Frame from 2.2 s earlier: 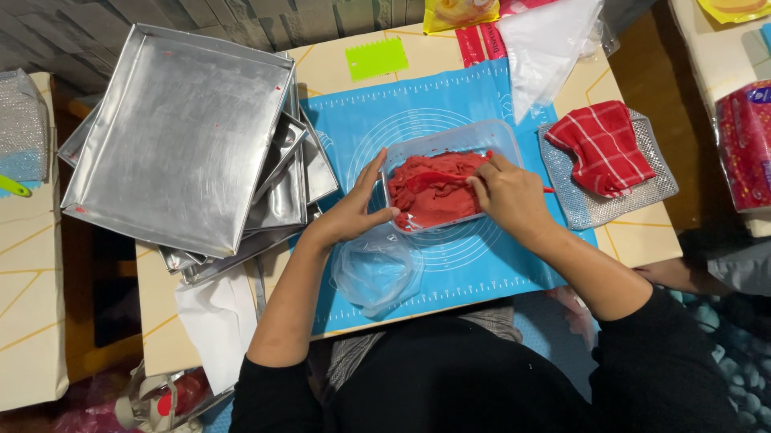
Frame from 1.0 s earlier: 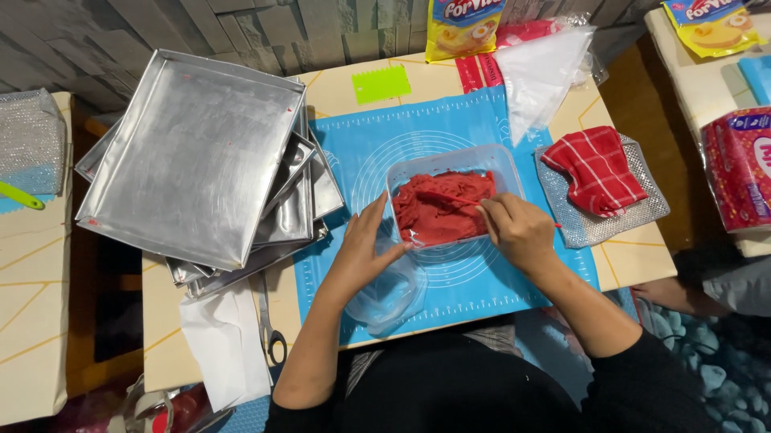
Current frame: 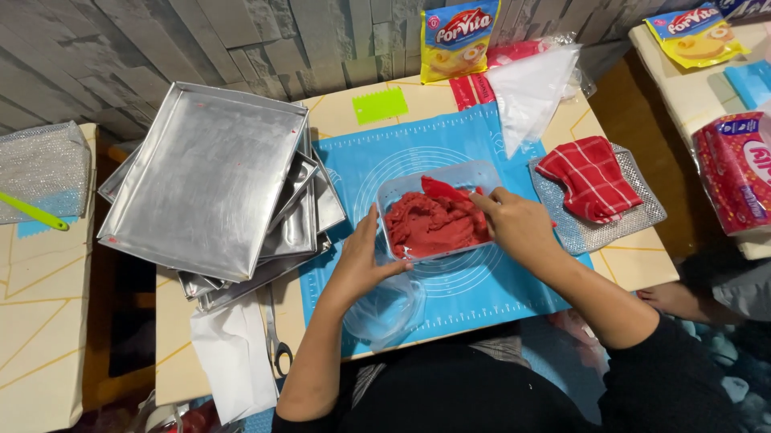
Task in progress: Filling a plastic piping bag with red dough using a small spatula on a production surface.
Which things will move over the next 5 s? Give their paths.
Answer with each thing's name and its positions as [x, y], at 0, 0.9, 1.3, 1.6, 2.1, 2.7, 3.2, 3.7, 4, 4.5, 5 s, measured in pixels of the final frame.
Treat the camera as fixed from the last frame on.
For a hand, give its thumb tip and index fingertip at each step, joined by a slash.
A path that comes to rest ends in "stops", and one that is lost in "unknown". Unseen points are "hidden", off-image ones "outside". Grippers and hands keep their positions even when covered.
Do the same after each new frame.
small red spatula: [472, 197] [441, 210] [439, 222] [437, 227] [438, 228] [424, 225] [425, 222] [430, 219] [430, 219] [432, 218] [423, 217]
left hand: [413, 267]/[373, 207] [412, 263]/[377, 200] [412, 263]/[377, 201] [413, 263]/[378, 201] [384, 181]/[395, 175] stops
right hand: [489, 208]/[474, 199] [451, 217]/[444, 217] [445, 219]/[437, 220] [443, 225]/[436, 224] [453, 241]/[454, 236] [428, 224]/[424, 230] [429, 218]/[421, 224] [436, 220]/[427, 223] [438, 220]/[428, 222] [444, 227]/[438, 226] [428, 224]/[423, 224]

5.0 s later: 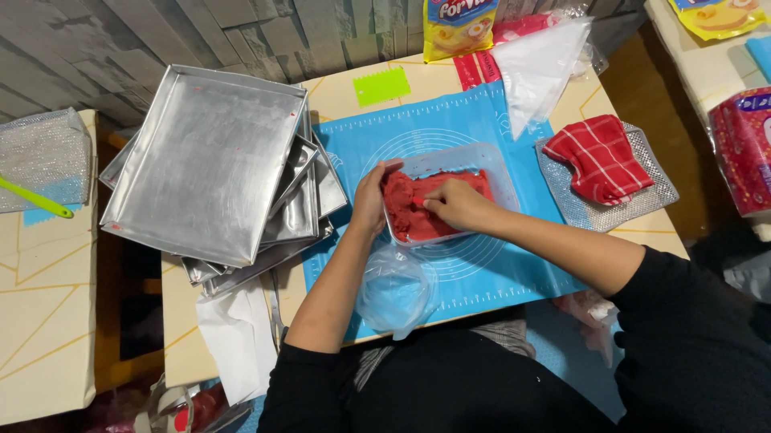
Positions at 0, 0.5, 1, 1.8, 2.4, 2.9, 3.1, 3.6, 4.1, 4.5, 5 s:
small red spatula: [424, 200] [427, 197] [427, 196] [430, 192] [432, 193] [433, 191] [433, 190] [436, 190] [423, 187] stops
left hand: [381, 161]/[400, 160] [380, 161]/[398, 159] [378, 158]/[397, 157] [389, 210]/[375, 177] [389, 208]/[376, 177] [389, 208]/[376, 179] [388, 208]/[375, 180] [386, 208]/[373, 175] [389, 209]/[375, 177] [391, 205]/[375, 174] [388, 204]/[372, 171]
right hand: [429, 206]/[424, 208] [433, 198]/[426, 197] [434, 197]/[427, 197] [436, 195]/[427, 194] [439, 193]/[430, 190] [442, 194]/[431, 189] [442, 195]/[431, 190] [443, 194]/[433, 189] [430, 188]/[423, 186] stops

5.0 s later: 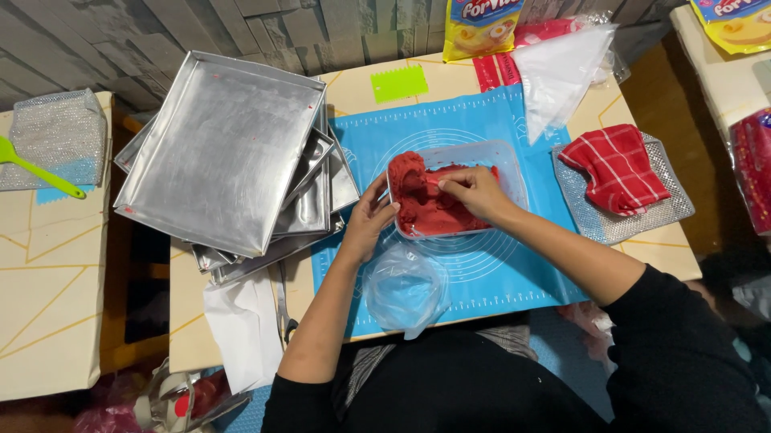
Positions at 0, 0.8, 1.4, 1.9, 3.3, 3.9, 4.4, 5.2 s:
small red spatula: [438, 184] [443, 182] [453, 172] [464, 246] [420, 268] [417, 263] [409, 268] [409, 273]
clear plastic piping bag: [405, 286] [405, 286] [405, 286] [405, 286] [377, 279] [389, 277] [399, 280] [407, 264]
left hand: [401, 205]/[387, 171] [400, 205]/[387, 172] [400, 204]/[386, 172] [355, 256]/[341, 235] [375, 295]/[371, 299] [428, 314]/[428, 314] [404, 276]/[372, 257] [387, 271]/[379, 281]
right hand: [444, 188]/[435, 186] [448, 186]/[440, 184] [456, 176]/[448, 173] [478, 248]/[467, 243] [434, 275]/[431, 268] [420, 277]/[422, 267] [424, 269]/[415, 261] [420, 276]/[418, 268]

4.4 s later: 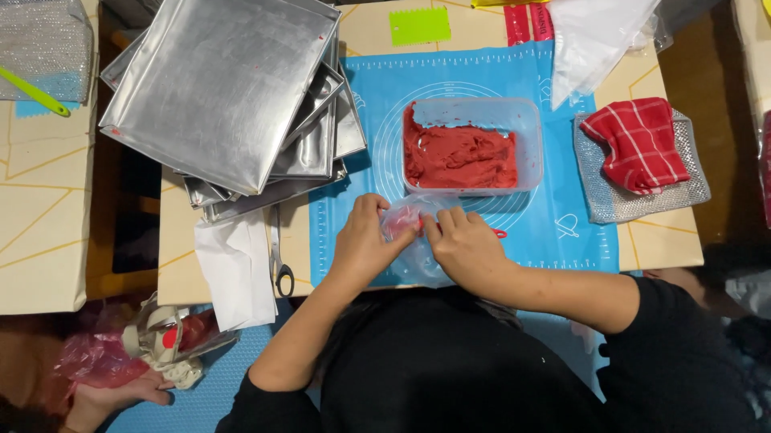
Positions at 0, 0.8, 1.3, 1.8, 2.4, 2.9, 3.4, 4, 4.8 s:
small red spatula: [423, 223] [422, 228] [419, 215] [417, 221] [406, 234] [406, 219] [419, 219] [423, 211] [417, 206]
clear plastic piping bag: [410, 235] [421, 218] [406, 221] [397, 229] [383, 234] [386, 239] [393, 235] [393, 232] [387, 232]
left hand: [417, 230]/[384, 208] [400, 223]/[391, 233] [350, 229]/[331, 225] [377, 222]/[396, 223] [369, 221]/[382, 221] [369, 219]/[381, 227] [336, 216]/[343, 204] [325, 202]/[330, 205] [363, 207]/[376, 211]
right hand: [438, 225]/[430, 216] [433, 232]/[432, 224] [447, 217]/[435, 213] [441, 222]/[438, 229] [402, 235]/[393, 229] [410, 220]/[403, 219] [421, 224]/[415, 218] [426, 214]/[418, 211] [428, 204]/[420, 205]

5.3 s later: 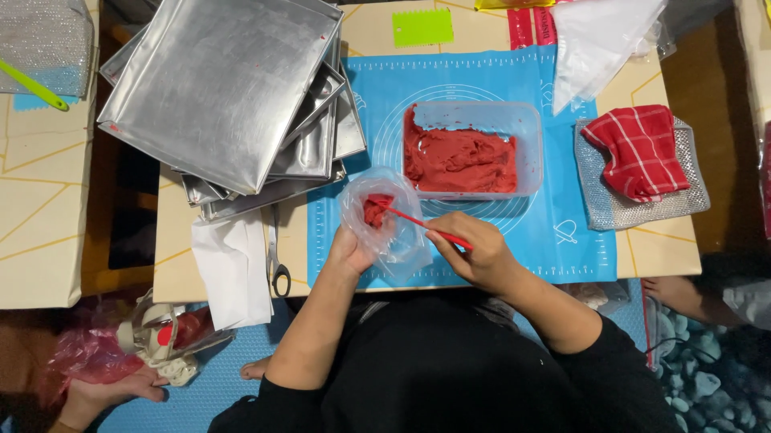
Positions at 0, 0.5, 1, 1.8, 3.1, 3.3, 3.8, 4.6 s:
small red spatula: [416, 221] [409, 218] [406, 215] [400, 211] [433, 196] [431, 202] [400, 236] [413, 219]
clear plastic piping bag: [384, 223] [381, 220] [383, 219] [382, 221] [391, 229] [387, 237] [378, 237] [379, 245]
left hand: [361, 196]/[374, 200] [358, 199]/[373, 200] [360, 198]/[372, 201] [361, 198]/[370, 201] [337, 213]/[334, 208] [348, 211]/[358, 214] [360, 200]/[377, 207] [358, 203]/[386, 204]
right hand: [431, 232]/[425, 228] [422, 231]/[419, 228] [419, 228]/[414, 225] [410, 223]/[405, 217] [448, 190]/[438, 192] [447, 192]/[435, 195] [405, 249]/[400, 245] [423, 219]/[416, 219]

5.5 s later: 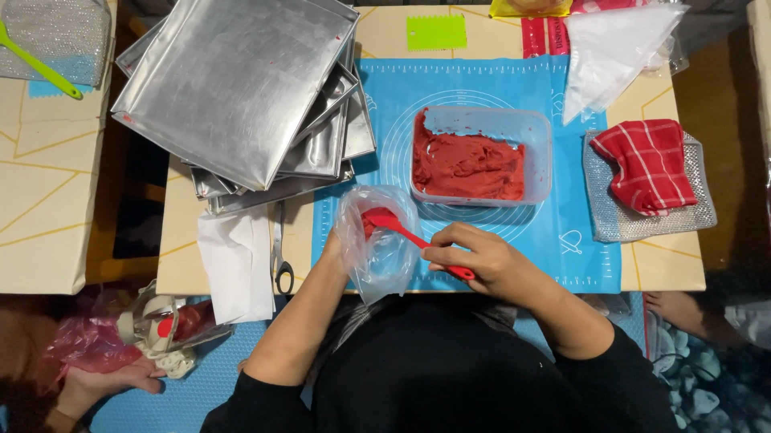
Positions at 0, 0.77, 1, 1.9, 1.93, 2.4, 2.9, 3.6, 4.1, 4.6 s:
small red spatula: [419, 243] [514, 165] [494, 166] [472, 128] [471, 128] [508, 129] [491, 138] [496, 140] [472, 164] [462, 174]
clear plastic piping bag: [378, 241] [390, 242] [387, 246] [392, 254] stops
left hand: [362, 202]/[373, 200] [343, 228]/[353, 233] [362, 193]/[364, 185] [417, 173]/[415, 143] [417, 173]/[415, 143] [415, 173]/[411, 144] [414, 173]/[412, 141] [421, 189]/[404, 129] [440, 209]/[419, 115] [442, 201]/[418, 116]
right hand: [438, 259]/[427, 258] [533, 167]/[531, 162] [530, 186]/[513, 176] [509, 130]/[489, 123] [508, 131]/[488, 124] [547, 138]/[529, 128] [527, 149]/[506, 134] [533, 152]/[512, 138] [497, 187]/[479, 172] [481, 185]/[472, 182]

